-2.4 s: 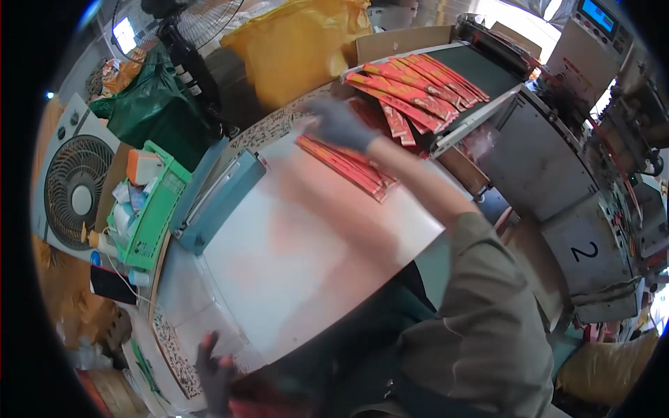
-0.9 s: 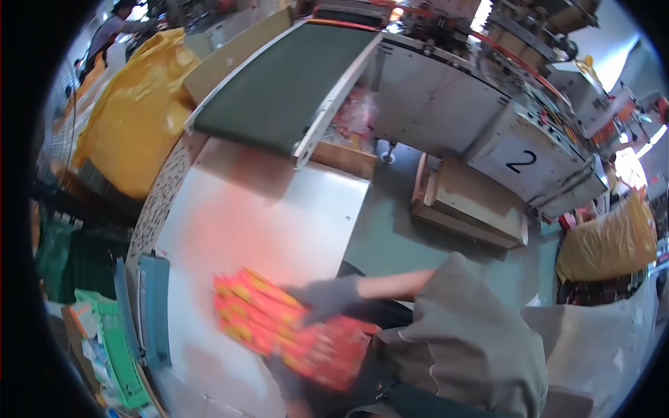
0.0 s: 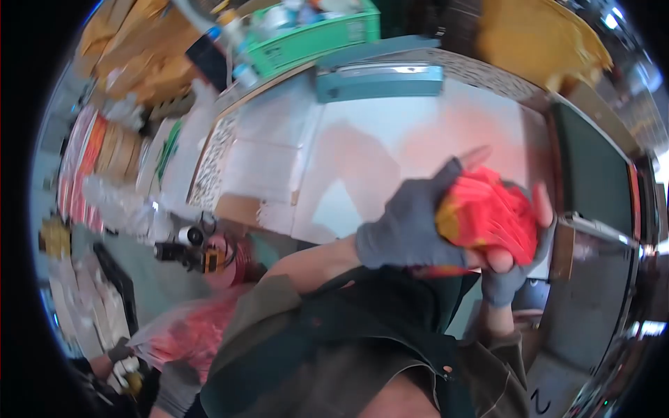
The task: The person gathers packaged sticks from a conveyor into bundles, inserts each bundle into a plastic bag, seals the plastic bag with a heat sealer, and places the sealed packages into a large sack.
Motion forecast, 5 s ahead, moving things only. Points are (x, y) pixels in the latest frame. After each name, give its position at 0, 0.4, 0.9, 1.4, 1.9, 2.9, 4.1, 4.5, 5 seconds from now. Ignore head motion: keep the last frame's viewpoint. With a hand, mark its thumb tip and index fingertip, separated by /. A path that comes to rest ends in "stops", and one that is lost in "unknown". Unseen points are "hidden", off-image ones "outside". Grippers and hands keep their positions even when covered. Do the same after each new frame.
bundle of red packaged sticks: (487, 217) (364, 262) (360, 261) (374, 262) (403, 260) (436, 152) (401, 121) (397, 130) (391, 156)
clear plastic bag: hidden (255, 162) (272, 152) (310, 166) (367, 177) (442, 161) (401, 120) (397, 130) (389, 153)
teal heat sealer: (378, 76) (378, 76) (378, 76) (378, 76) (378, 76) hidden (382, 71) (385, 67) (404, 73)
left hand: (476, 255)/(469, 148) (344, 190)/(351, 170) (248, 151)/(243, 153) (329, 185)/(337, 190) (407, 234)/(389, 226) (397, 97)/(397, 67) (382, 86)/(385, 86) (370, 100)/(379, 100) (362, 144)/(356, 120)
right hand: (481, 256)/(535, 173) (380, 196)/(373, 197) (370, 194)/(366, 198) (368, 193)/(364, 188) (417, 184)/(412, 153) (570, 192)/(582, 182) (421, 39)/(432, 39) (423, 42)/(435, 40) (475, 177)/(486, 166)

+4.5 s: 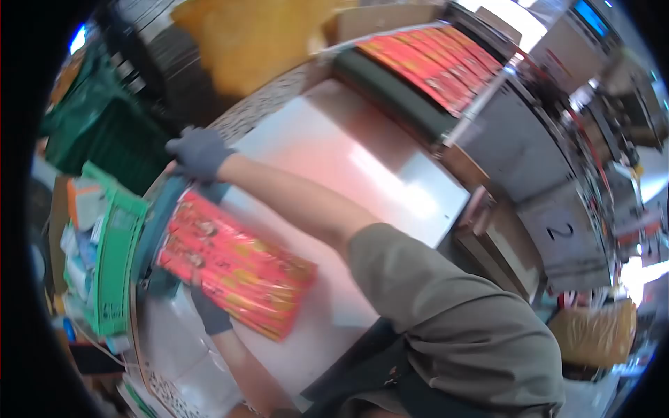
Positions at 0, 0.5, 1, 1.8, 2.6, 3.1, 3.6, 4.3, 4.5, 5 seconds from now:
bundle of red packaged sticks: (236, 265) (257, 295) (252, 275) stops
clear plastic bag: (236, 263) (253, 293) (248, 274) stops
bundle of red packaged sticks: (434, 65) (434, 65) (415, 79) (405, 95) (352, 157) (338, 182) (395, 292) (359, 294) (403, 327) (362, 357)
left hand: (194, 273)/(199, 256) (232, 317)/(206, 304) (334, 183)/(307, 168) (336, 134)/(317, 121) (310, 155)/(279, 150) (307, 145)/(300, 142) (397, 277)/(373, 251) (375, 304)/(337, 278) (415, 328)/(379, 292) (271, 379)/(258, 361)
right hand: (170, 175)/(177, 155) (327, 231)/(324, 209) (450, 58)/(461, 53) (461, 51)/(468, 52) (373, 133)/(370, 102) (346, 142)/(353, 131) (433, 311)/(407, 256) (470, 338)/(450, 200) (427, 327)/(387, 257) (306, 351)/(305, 352)

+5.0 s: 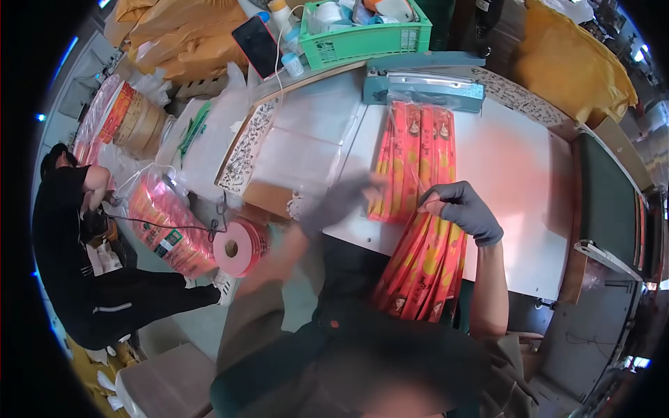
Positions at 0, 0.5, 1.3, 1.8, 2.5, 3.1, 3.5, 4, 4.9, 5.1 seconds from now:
bundle of red packaged sticks: (416, 159) (416, 159) (416, 159) (416, 159) (416, 159) (416, 159) (416, 159) (416, 159) (383, 201) (371, 194)
clear plastic bag: (416, 156) (416, 156) (416, 156) (416, 156) (416, 156) (416, 156) (416, 156) (416, 156) (384, 201) (372, 194)
bundle of red packaged sticks: (426, 266) (423, 266) (427, 264) (442, 257) (538, 253) (427, 178) (427, 147) (438, 140) (427, 144) (422, 140)
clear plastic bag: (308, 141) (314, 141) (425, 200) (460, 238) (541, 267) (429, 166) (426, 142) (436, 139) (430, 140) (428, 137)
left hand: (371, 197)/(380, 182) (287, 136)/(287, 135) (450, 241)/(441, 228) (411, 282)/(395, 280) (555, 239)/(584, 235) (444, 127)/(444, 118) (420, 87)/(419, 91) (224, 104)/(227, 97) (206, 158)/(207, 156) (198, 154)/(199, 149)
right hand: (431, 208)/(424, 210) (432, 207)/(424, 205) (470, 210)/(466, 184) (451, 302)/(456, 282) (560, 267)/(587, 240) (471, 61)/(496, 45) (467, 57)/(473, 57) (468, 59)/(478, 60) (428, 140)/(425, 142) (424, 136)/(419, 138)

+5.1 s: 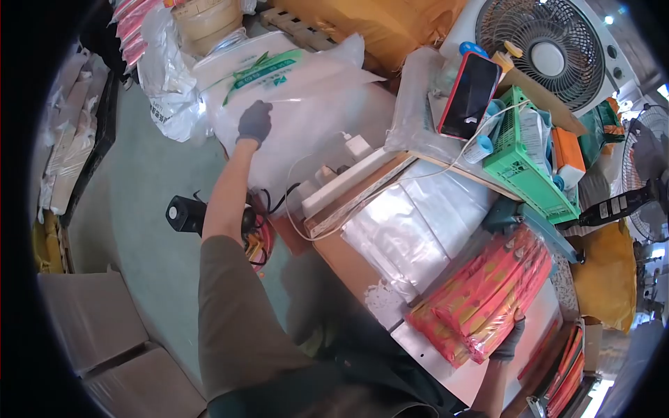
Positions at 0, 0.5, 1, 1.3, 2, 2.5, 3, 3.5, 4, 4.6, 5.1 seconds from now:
bundle of red packaged sticks: (441, 313) (295, 277) (258, 253) (215, 230) (240, 314) (233, 301) (228, 291) (228, 291) (228, 291) (228, 291) hidden
clear plastic bag: (441, 313) (277, 341) (227, 319) (173, 309) hidden hidden hidden hidden hidden hidden hidden
bundle of red packaged sticks: (502, 293) (389, 216) (286, 207) (257, 174) (249, 312) (239, 300) (233, 291) (233, 291) (233, 291) (233, 291) hidden
clear plastic bag: (504, 289) (389, 221) (272, 226) (238, 199) hidden hidden hidden hidden hidden hidden hidden
large translucent sack with green print: (293, 110) (231, 98) (231, 312) (305, 404) (334, 335) (200, 376) (227, 291) (212, 277) (216, 256) stops
stack of small blue-white labels: hidden hidden hidden hidden hidden hidden hidden (480, 155) (451, 328) (387, 348) (464, 266)
small printed label: hidden hidden hidden hidden hidden hidden hidden hidden (446, 327) (233, 331) (198, 293)
left hand: (264, 115)/(269, 108) (181, 71)/(200, 24) (211, 401)/(192, 383) unknown
right hand: (520, 313)/(507, 298) (490, 296)/(433, 264) (293, 256)/(245, 234) (322, 303)/(288, 270) (267, 317)/(265, 290) (204, 296)/(204, 277) (271, 337)/(262, 321) (486, 160)/(484, 149) (458, 335)/(450, 329) (400, 360)/(397, 354) (472, 275)/(463, 276)

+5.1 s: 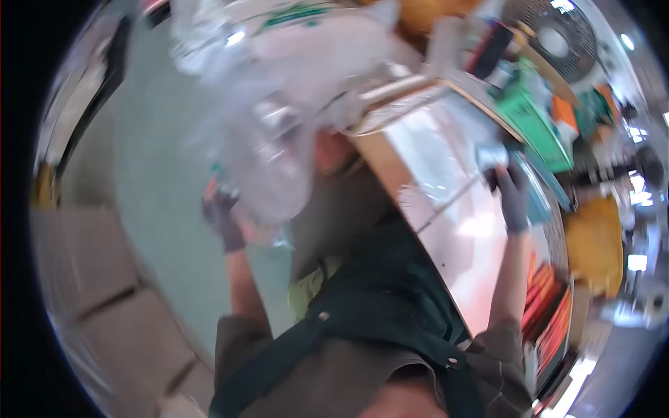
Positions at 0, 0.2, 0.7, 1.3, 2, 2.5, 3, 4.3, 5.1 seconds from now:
bundle of red packaged sticks: (546, 313) (546, 313) (546, 313) (557, 321) (525, 311) (532, 293) (540, 326) (486, 311) (452, 295)
clear plastic bag: hidden hidden hidden hidden hidden hidden (564, 252) (552, 258) (515, 311)
stack of small blue-white labels: (491, 158) (502, 104) hidden hidden hidden hidden hidden hidden hidden
small printed label: (223, 186) (237, 189) hidden hidden hidden hidden hidden hidden hidden
left hand: (210, 193)/(216, 183) (238, 201)/(246, 209) (490, 269)/(500, 255) (530, 277)/(537, 266) (519, 284)/(513, 280) (512, 328)/(525, 310) (537, 341)/(565, 292) (507, 246)/(504, 251) (436, 327)/(434, 322)
right hand: (498, 164)/(490, 168) (504, 111)/(502, 109) (572, 253)/(575, 252) (559, 322)/(558, 323) (535, 307)/(529, 304) (523, 339)/(539, 319) (546, 345)/(576, 322) (513, 275)/(510, 265) (470, 341)/(478, 318)

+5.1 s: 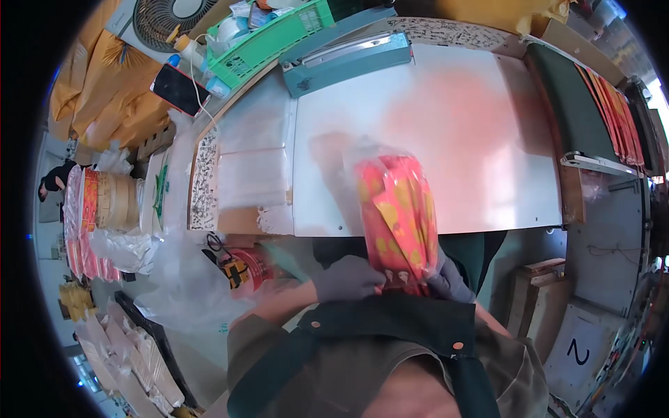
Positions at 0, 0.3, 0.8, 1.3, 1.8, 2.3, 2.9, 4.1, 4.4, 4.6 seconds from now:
bundle of red packaged sticks: (399, 222) (429, 200) (409, 93) (397, 138) (388, 123) (373, 112) (373, 111) (340, 138) stops
clear plastic bag: (395, 209) (417, 186) (427, 99) (378, 131) (380, 102) (372, 101) (376, 107) (339, 133) stops
bundle of red packaged sticks: (612, 115) (612, 115) (612, 115) (612, 115) (612, 115) (612, 115) (612, 115) (558, 117) (564, 108) (572, 97)
left hand: (378, 284)/(375, 280) (358, 163)/(363, 174) (375, 39)/(360, 19) (390, 92)/(364, 44) (375, 78)/(377, 75) (348, 78)/(347, 72) (310, 310)/(316, 266) (438, 123)/(435, 104) (465, 99)/(456, 79) (483, 93)/(468, 67)
right hand: (427, 266)/(427, 226) (479, 201)/(476, 170) (537, 59)/(551, 58) (426, 102)/(417, 72) outside (378, 14)/(386, 15) (392, 59)/(403, 36) (631, 131)/(640, 140) (616, 108)/(617, 112) (588, 90)/(589, 93)

